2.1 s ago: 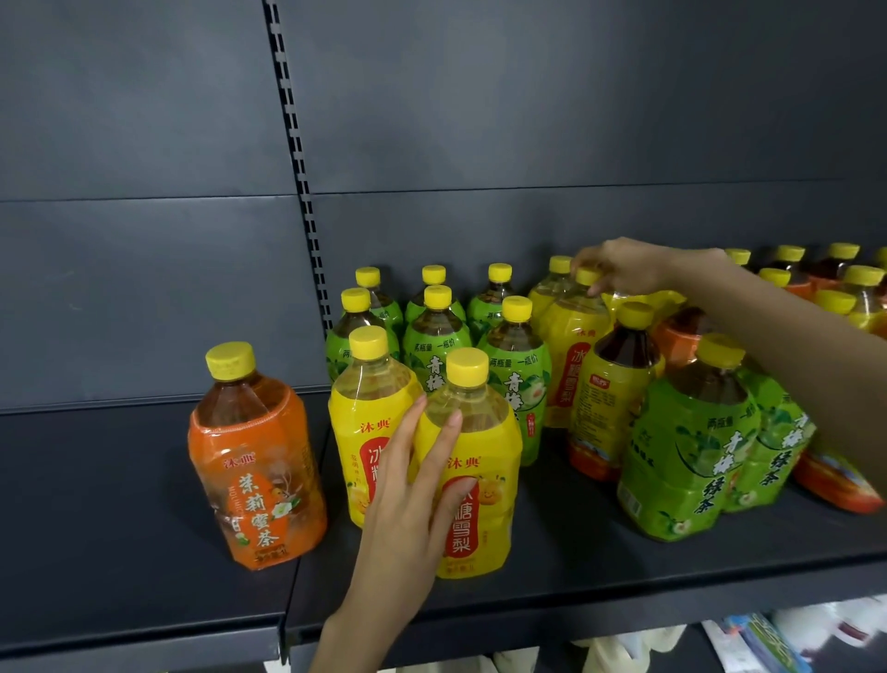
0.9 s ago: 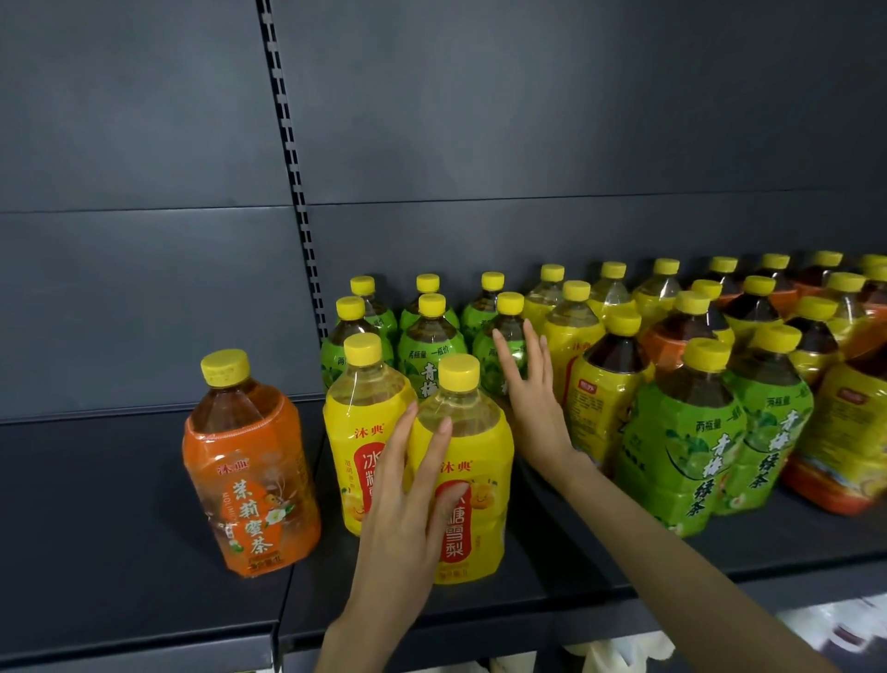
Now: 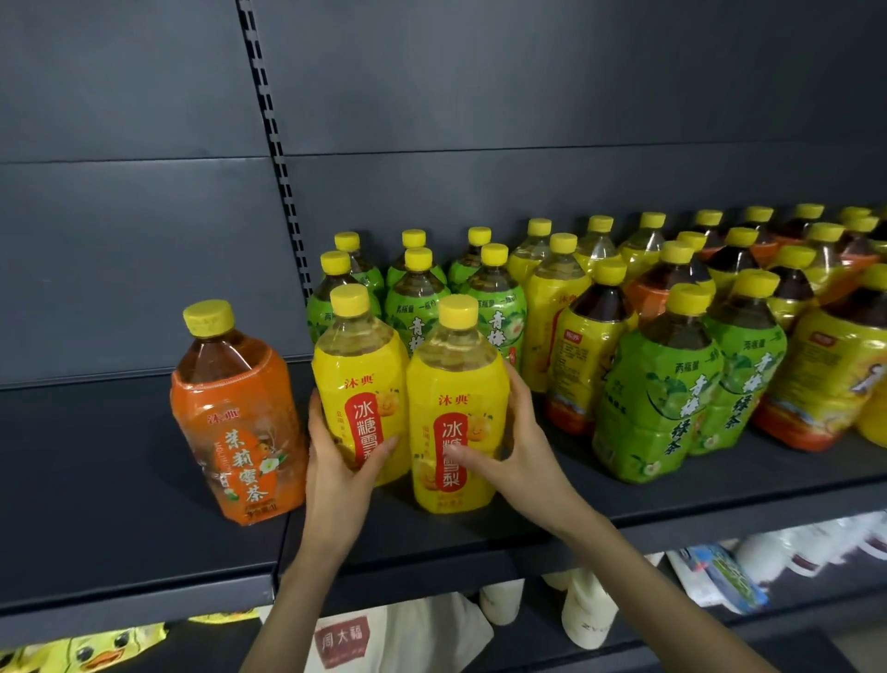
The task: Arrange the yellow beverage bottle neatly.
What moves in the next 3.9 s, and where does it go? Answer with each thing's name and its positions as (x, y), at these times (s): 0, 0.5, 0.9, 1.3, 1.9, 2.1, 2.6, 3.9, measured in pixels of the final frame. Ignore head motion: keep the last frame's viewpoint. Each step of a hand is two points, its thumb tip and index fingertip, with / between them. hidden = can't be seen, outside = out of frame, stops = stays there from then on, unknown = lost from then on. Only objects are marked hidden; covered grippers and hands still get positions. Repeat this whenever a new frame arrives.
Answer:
yellow pear drink bottle: (457, 412) (479, 391) stops
green plum tea bottle: (657, 393) (657, 393) (660, 392) (657, 403) (538, 460) (498, 458) (409, 469) (274, 522)
green plum tea bottle: (737, 366) (737, 366) (737, 366) (737, 366) (737, 366) (737, 366) (721, 380) (602, 408)
left hand: (397, 440)/(324, 386) (407, 456)/(326, 413) (474, 439)/(413, 382) (577, 438)/(545, 370) (572, 470)/(487, 385) (526, 441)/(444, 377) (428, 451)/(364, 383) (308, 511)/(226, 437)
right hand: (448, 452)/(490, 358) (578, 412)/(605, 363) (613, 417)/(726, 355) (613, 433)/(700, 385) (517, 533)/(583, 418) (644, 416)/(695, 351) (680, 389)/(785, 335) (311, 399)/(360, 278)

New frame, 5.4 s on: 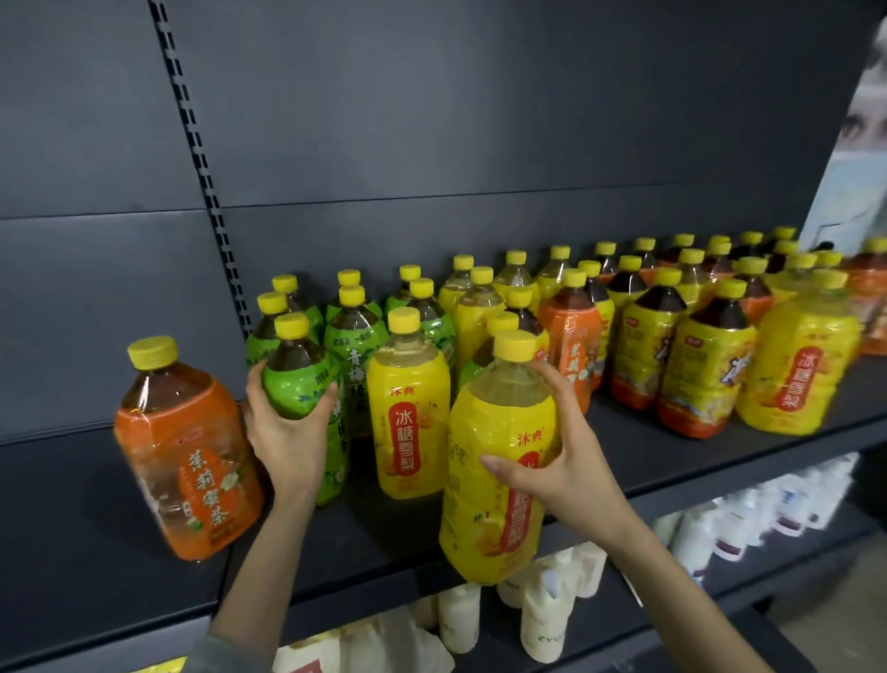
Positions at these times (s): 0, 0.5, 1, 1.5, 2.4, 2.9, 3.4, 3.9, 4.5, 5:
yellow pear drink bottle: (499, 465) (589, 401) (575, 387) stops
yellow pear drink bottle: (409, 409) (409, 409) (409, 409) (409, 409) (409, 409) (390, 412) (299, 452) (259, 476) (248, 485) (251, 485)
green plum tea bottle: (304, 411) (301, 399) (315, 402) (310, 395) (283, 406) (283, 406) (283, 406) (283, 406) (285, 386) (281, 373)
green plum tea bottle: (478, 361) (478, 361) (478, 361) (478, 361) (478, 361) (486, 405) (422, 394) (364, 387) (374, 383) (374, 383)
left hand: (337, 383)/(269, 355) (334, 378)/(268, 349) (308, 382)/(271, 348) (345, 392)/(275, 336) (361, 399)/(332, 355) (414, 425)/(338, 359) (313, 472)/(239, 398) (273, 503)/(186, 428) (251, 522)/(166, 438) (253, 517)/(156, 446)
right hand: (481, 462)/(522, 361) (559, 383)/(616, 316) (557, 347)/(598, 307) (363, 411)/(405, 336) (384, 428)/(404, 356) (474, 421)/(526, 357) (409, 422)/(445, 356) (347, 420)/(391, 348) (272, 401)/(238, 317) (287, 395)/(244, 317)

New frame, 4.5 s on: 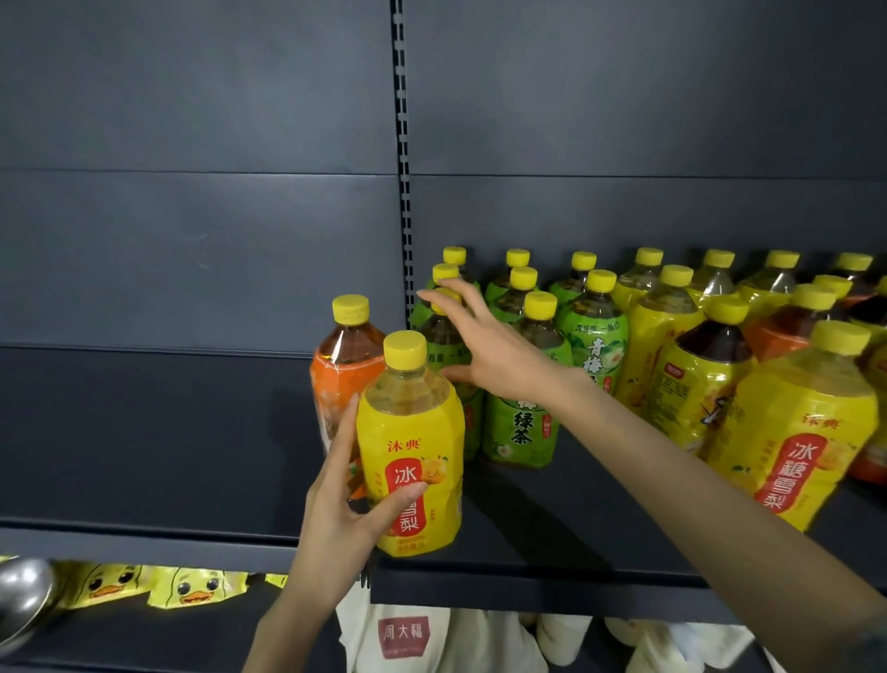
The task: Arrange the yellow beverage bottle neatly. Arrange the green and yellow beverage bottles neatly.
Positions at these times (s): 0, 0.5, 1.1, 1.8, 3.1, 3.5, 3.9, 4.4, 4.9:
yellow pear drink bottle: (412, 451) (409, 452) (472, 449) (529, 436) stops
left hand: (425, 496)/(359, 394) (421, 488)/(356, 401) (491, 481)/(431, 384) (721, 536)/(649, 456) outside outside outside outside outside
right hand: (437, 374)/(421, 286) (448, 370)/(426, 287) (640, 459)/(665, 410) outside outside outside outside outside outside

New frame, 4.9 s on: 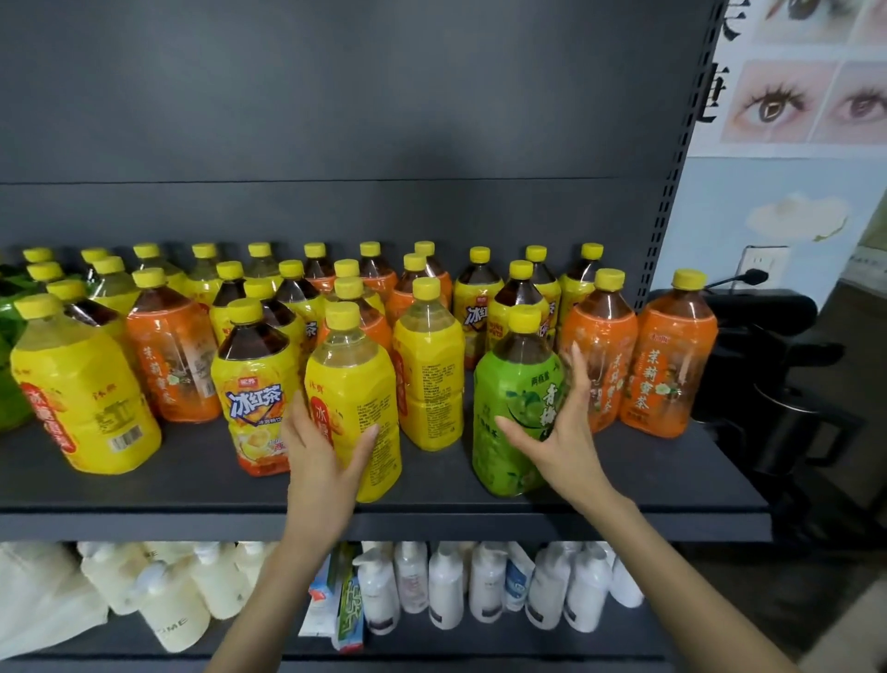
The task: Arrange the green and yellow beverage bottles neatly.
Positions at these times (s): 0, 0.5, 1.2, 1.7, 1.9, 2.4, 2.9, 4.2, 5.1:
yellow pear drink bottle: outside outside outside outside outside outside outside (53, 443) (230, 383)
green plum tea bottle: (517, 407) (513, 430) (255, 503) outside outside outside outside outside outside
left hand: (380, 422)/(306, 384) (546, 483)/(477, 398) (309, 559)/(228, 495) outside outside outside outside outside outside
right hand: (492, 419)/(557, 338) (531, 447)/(533, 391) (391, 466)/(374, 435) (88, 508)/(122, 451) (32, 516)/(82, 468) outside outside outside outside

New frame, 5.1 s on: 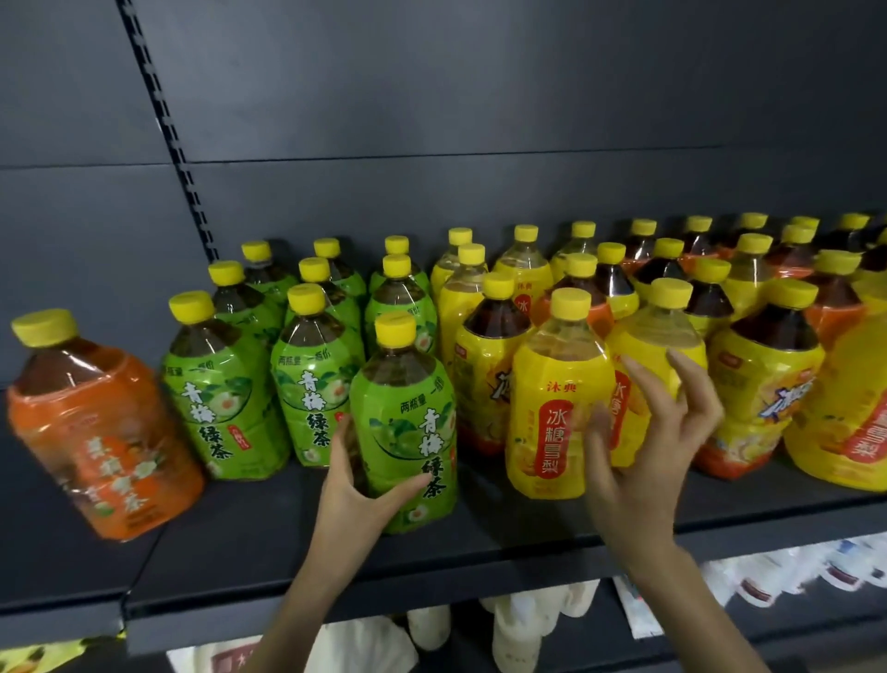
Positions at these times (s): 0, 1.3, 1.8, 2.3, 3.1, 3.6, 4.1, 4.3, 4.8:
yellow pear drink bottle: (559, 402) (559, 402) (559, 402) (551, 404) (575, 421) (606, 417) (587, 415) (537, 400) (482, 360)
green plum tea bottle: (405, 426) (409, 379) (389, 327) stops
orange jasmine tea bottle: (104, 433) (103, 431) (131, 458) (267, 450) (296, 436) stops
iced black tea bottle with yellow label: (488, 366) (488, 366) (488, 366) (488, 366) (499, 368) (504, 382) (425, 443) stops
left hand: (438, 481)/(361, 404) (174, 438)/(12, 410) (202, 481)/(46, 428) (331, 485)/(198, 408) (504, 334)/(463, 270) (542, 366)/(493, 311) (462, 432)/(390, 336) (463, 435)/(393, 341) (460, 438)/(392, 344)
right hand: (598, 401)/(627, 360) (364, 418)/(381, 340) (384, 440)/(380, 379) (507, 407)/(610, 341) (541, 440)/(634, 355) (566, 432)/(661, 351) (552, 434)/(634, 349) (503, 421)/(577, 333) (467, 379)/(518, 309)

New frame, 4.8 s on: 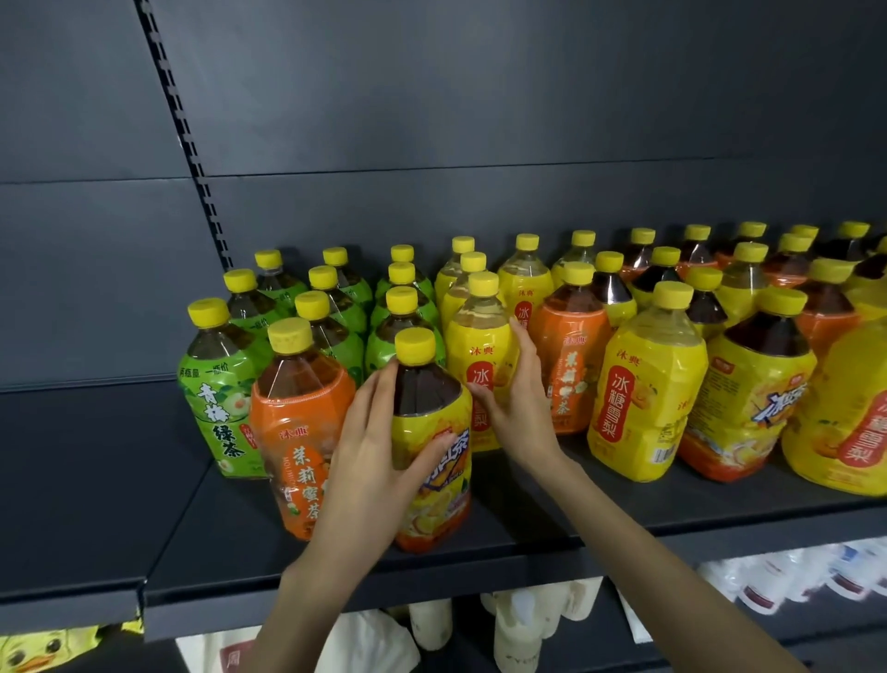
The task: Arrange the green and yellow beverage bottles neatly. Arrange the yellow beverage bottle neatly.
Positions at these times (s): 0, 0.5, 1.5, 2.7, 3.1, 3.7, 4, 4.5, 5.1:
yellow pear drink bottle: (481, 364) (482, 365) (464, 316) stops
yellow pear drink bottle: (647, 389) (647, 389) (646, 392) (628, 384) (559, 353) (537, 332) stops
iced black tea bottle with yellow label: (428, 441) (427, 435) (396, 424) stops
orange jasmine tea bottle: (571, 350) (571, 350) (572, 356) (544, 416) (546, 413) (549, 406) (553, 414) (520, 416) (539, 426)
left hand: (457, 436)/(395, 348) (445, 425)/(392, 343) (611, 313)/(549, 256) (568, 414)/(513, 288) (564, 415)/(534, 293) (574, 413)/(527, 299) (572, 417)/(534, 303) (548, 433)/(533, 372) (793, 406)/(714, 325)
right hand: (468, 382)/(517, 315) (492, 395)/(518, 333) (632, 366)/(721, 280) (615, 401)/(663, 301) (554, 365)/(589, 281) (553, 375)/(540, 296) (550, 372)/(538, 295) (641, 399)/(627, 372) outside

